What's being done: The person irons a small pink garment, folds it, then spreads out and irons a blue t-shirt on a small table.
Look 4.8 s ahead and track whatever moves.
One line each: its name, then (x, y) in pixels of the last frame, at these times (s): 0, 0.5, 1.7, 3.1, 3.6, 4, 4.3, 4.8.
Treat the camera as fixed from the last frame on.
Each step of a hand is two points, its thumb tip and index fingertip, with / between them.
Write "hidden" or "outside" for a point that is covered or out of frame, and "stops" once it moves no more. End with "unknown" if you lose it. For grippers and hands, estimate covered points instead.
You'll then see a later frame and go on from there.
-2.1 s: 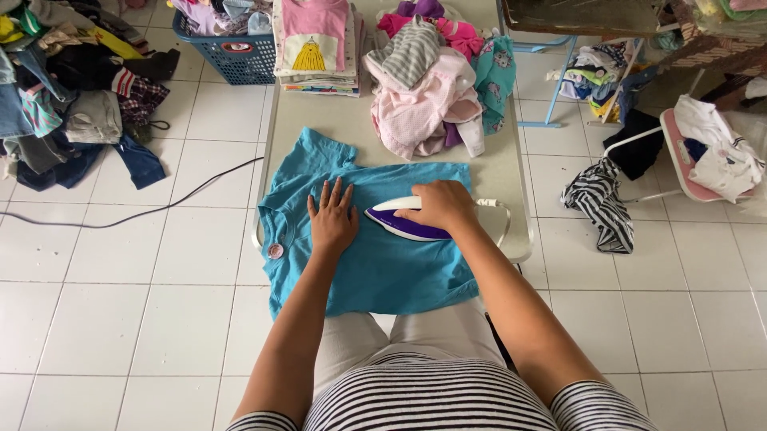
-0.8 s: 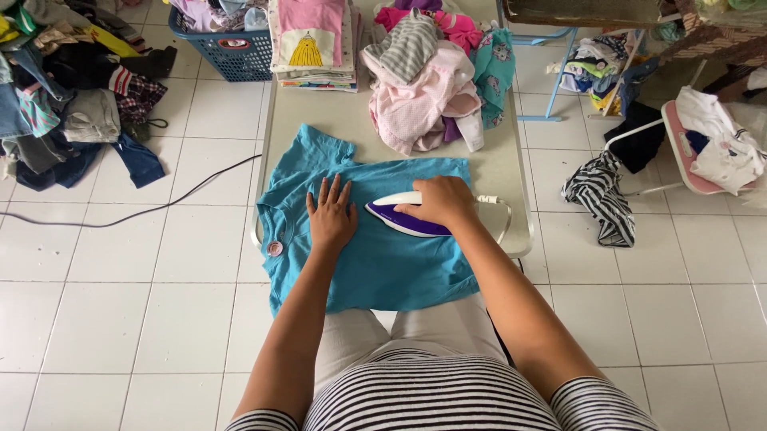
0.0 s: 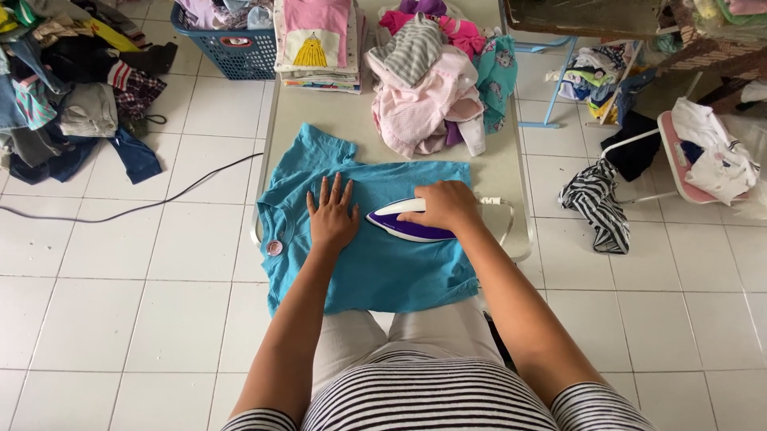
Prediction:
purple and white iron: (416, 220) (415, 211) (420, 209) (420, 211) (422, 205) (419, 219) stops
right hand: (402, 215)/(425, 207) (402, 201)/(427, 199) (407, 198)/(429, 196) (407, 201)/(431, 197) (409, 193)/(431, 190) (407, 212)/(429, 205) (410, 196)/(432, 193) (407, 206)/(430, 199)

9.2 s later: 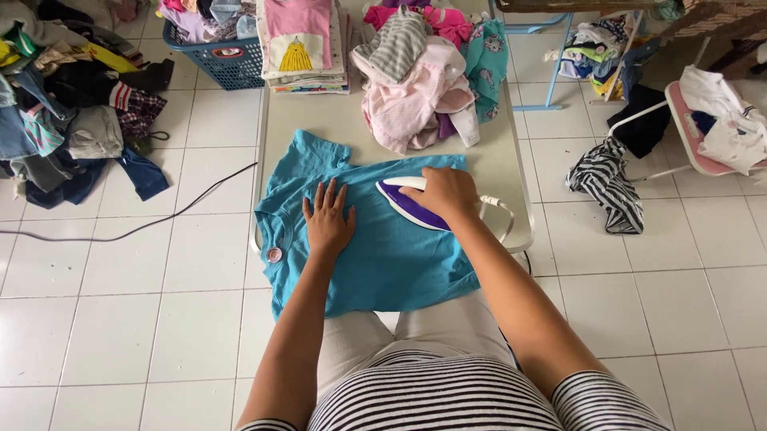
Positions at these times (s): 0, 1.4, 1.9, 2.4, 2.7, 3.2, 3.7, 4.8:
right hand: (404, 190)/(427, 184) (402, 206)/(424, 197) (405, 186)/(428, 180) (404, 200)/(426, 192) (405, 193)/(426, 186) (409, 186)/(430, 180) (409, 190)/(431, 184) (407, 206)/(428, 196)

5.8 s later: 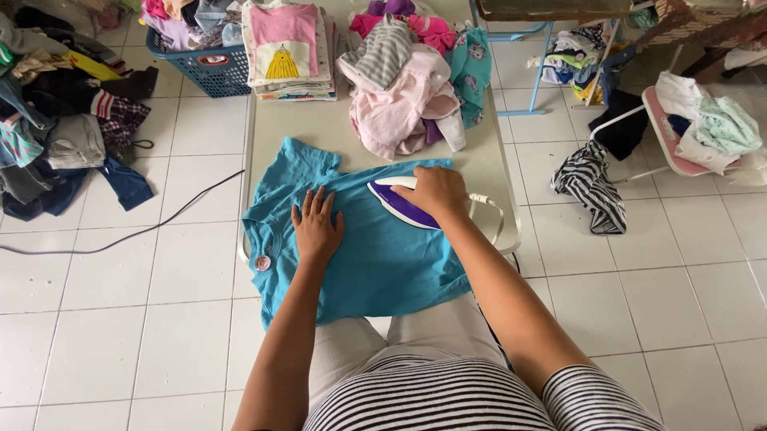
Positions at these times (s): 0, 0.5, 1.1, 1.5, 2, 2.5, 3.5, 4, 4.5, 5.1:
right hand: (395, 189)/(419, 184) (398, 193)/(421, 188) (396, 196)/(419, 190) (395, 209)/(414, 199) (394, 204)/(417, 198) (397, 194)/(419, 185) (396, 192)/(418, 189) (393, 197)/(419, 197) (390, 209)/(415, 202) (389, 205)/(411, 197)

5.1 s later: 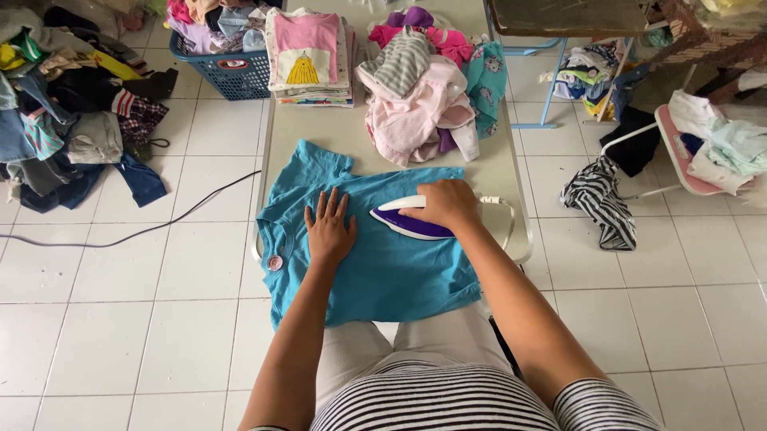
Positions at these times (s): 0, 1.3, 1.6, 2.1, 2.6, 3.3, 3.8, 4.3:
purple and white iron: (418, 218) (420, 213) (420, 210) (418, 213) (420, 221) (419, 213) (417, 221) (466, 187)
right hand: (403, 210)/(425, 203) (405, 203)/(430, 201) (406, 199)/(431, 198) (406, 202)/(432, 201) (404, 214)/(431, 209) (404, 202)/(431, 201) (406, 217)/(429, 209) (458, 170)/(485, 185)

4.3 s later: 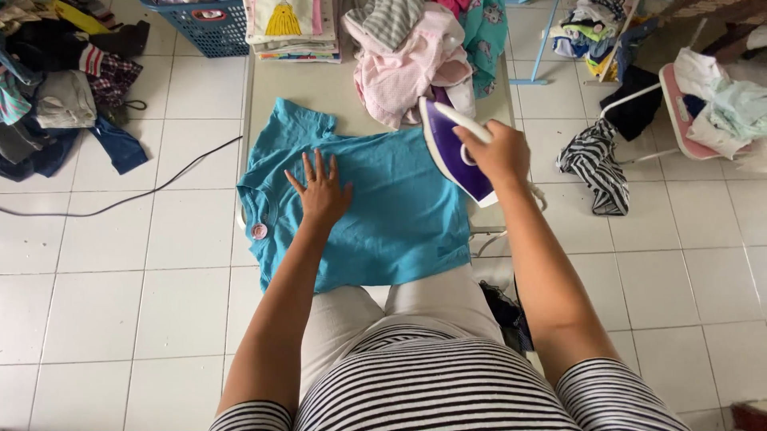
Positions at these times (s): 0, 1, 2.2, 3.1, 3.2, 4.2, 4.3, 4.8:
purple and white iron: (460, 150) (388, 189) (372, 198) (370, 196) (370, 195) (373, 195) (374, 188) (379, 192)
blue t-shirt: (357, 207) (376, 219) (370, 213) stops
left hand: (350, 185)/(334, 157) (318, 212)/(326, 203) (313, 183)/(310, 159) (302, 204)/(289, 180) (302, 203)/(288, 179) (303, 203)/(288, 179) (303, 203)/(288, 178) (300, 203)/(280, 177)
right hand: (452, 131)/(480, 146) (373, 179)/(393, 170) (356, 193)/(375, 183) (356, 195)/(377, 181) (353, 189)/(375, 179) (358, 192)/(381, 179) (356, 181)/(382, 172) (361, 187)/(386, 175)

